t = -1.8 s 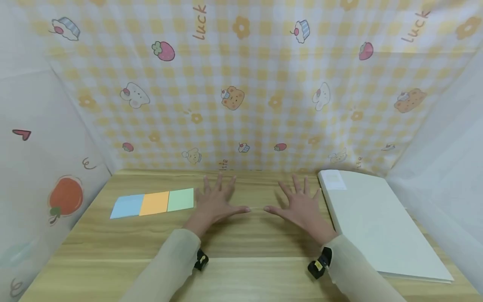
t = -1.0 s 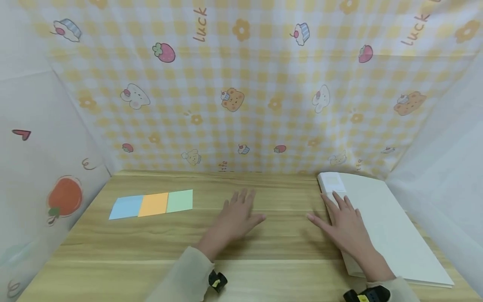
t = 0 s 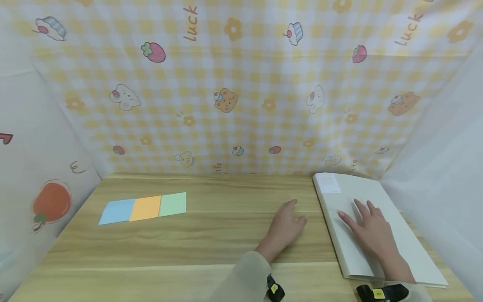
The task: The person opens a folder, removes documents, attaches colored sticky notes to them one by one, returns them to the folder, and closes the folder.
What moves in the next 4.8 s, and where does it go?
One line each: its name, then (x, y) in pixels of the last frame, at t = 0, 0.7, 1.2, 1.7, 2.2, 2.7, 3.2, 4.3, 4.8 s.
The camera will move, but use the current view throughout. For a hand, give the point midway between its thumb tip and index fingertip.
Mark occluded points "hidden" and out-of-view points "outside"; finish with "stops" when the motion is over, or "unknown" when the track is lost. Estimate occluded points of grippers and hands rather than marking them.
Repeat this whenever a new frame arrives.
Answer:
cream folder: (371, 225) (370, 223) (366, 223) (357, 223) (351, 222) (338, 223) (324, 224) (293, 227) (282, 227)
left hand: (299, 208) (325, 213) (333, 217) (330, 218) (326, 221) (312, 222) (297, 224) (260, 226) (251, 224)
right hand: (348, 208) (367, 213) (362, 215) (350, 217) (345, 218) (331, 219) (318, 221) (286, 230) (281, 235)

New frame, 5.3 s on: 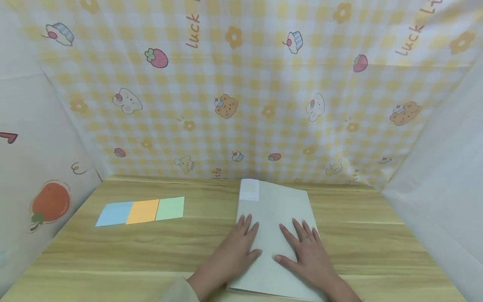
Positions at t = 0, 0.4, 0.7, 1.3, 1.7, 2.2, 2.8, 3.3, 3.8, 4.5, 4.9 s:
cream folder: (277, 234) (277, 234) (277, 234) (279, 235) (281, 231) (277, 228) (262, 226) (247, 229) (239, 230) (231, 227) (239, 229)
left hand: (257, 240) (277, 273) (273, 269) (274, 272) (270, 263) (261, 253) (238, 244) (220, 244) (211, 265) (208, 245) (196, 240)
right hand: (276, 242) (277, 240) (290, 230) (316, 218) (336, 216) (317, 216) (287, 238) (285, 240) unknown

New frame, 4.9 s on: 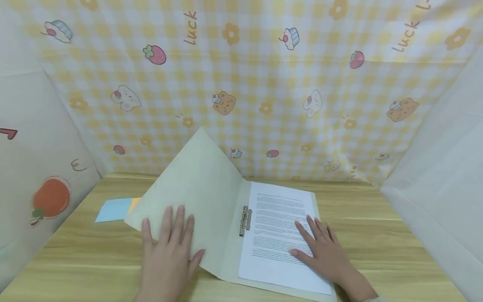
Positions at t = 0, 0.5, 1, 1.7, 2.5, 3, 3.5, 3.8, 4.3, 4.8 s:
cream folder: (236, 225) (252, 229) (252, 230) (256, 231) (260, 231) (264, 230) (268, 230) (269, 229) (267, 229) (255, 228)
green sticky note pad: (168, 204) (168, 204) (168, 204) (168, 204) (168, 204) (168, 204) (176, 202) (176, 199) (167, 191) (164, 187)
stack of printed documents: (284, 233) (301, 236) (301, 235) (308, 228) stops
left hand: (193, 234) (189, 232) (191, 241) (195, 252) (190, 242) (162, 209) (171, 203) (170, 202) (165, 192) (158, 192)
right hand: (292, 239) (309, 241) (304, 242) (241, 255) (245, 260) (249, 261) (253, 260) (253, 260) (250, 259) (235, 259)

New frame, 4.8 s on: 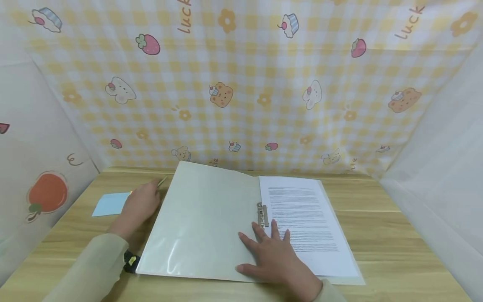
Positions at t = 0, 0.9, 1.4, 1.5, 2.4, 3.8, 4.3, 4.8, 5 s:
green sticky note pad: (161, 182) hidden hidden hidden (224, 206) (168, 184) hidden hidden hidden
left hand: (156, 187) (162, 190) (183, 200) (188, 202) (218, 209) (159, 190) (172, 205) (152, 180) (159, 195)

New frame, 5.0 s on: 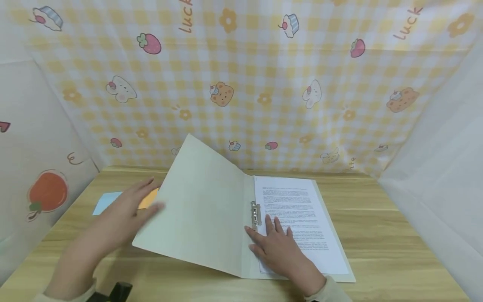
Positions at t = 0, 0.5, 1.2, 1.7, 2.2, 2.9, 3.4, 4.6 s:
left hand: (160, 194) (203, 236) (219, 247) (227, 247) (240, 240) (257, 238) (257, 240) (260, 246)

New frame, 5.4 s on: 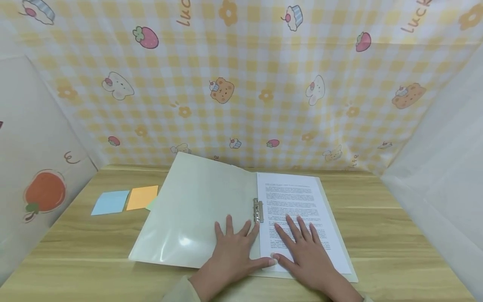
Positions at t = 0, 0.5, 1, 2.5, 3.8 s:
left hand: (264, 245) (260, 235) (257, 229) (251, 192) (222, 232)

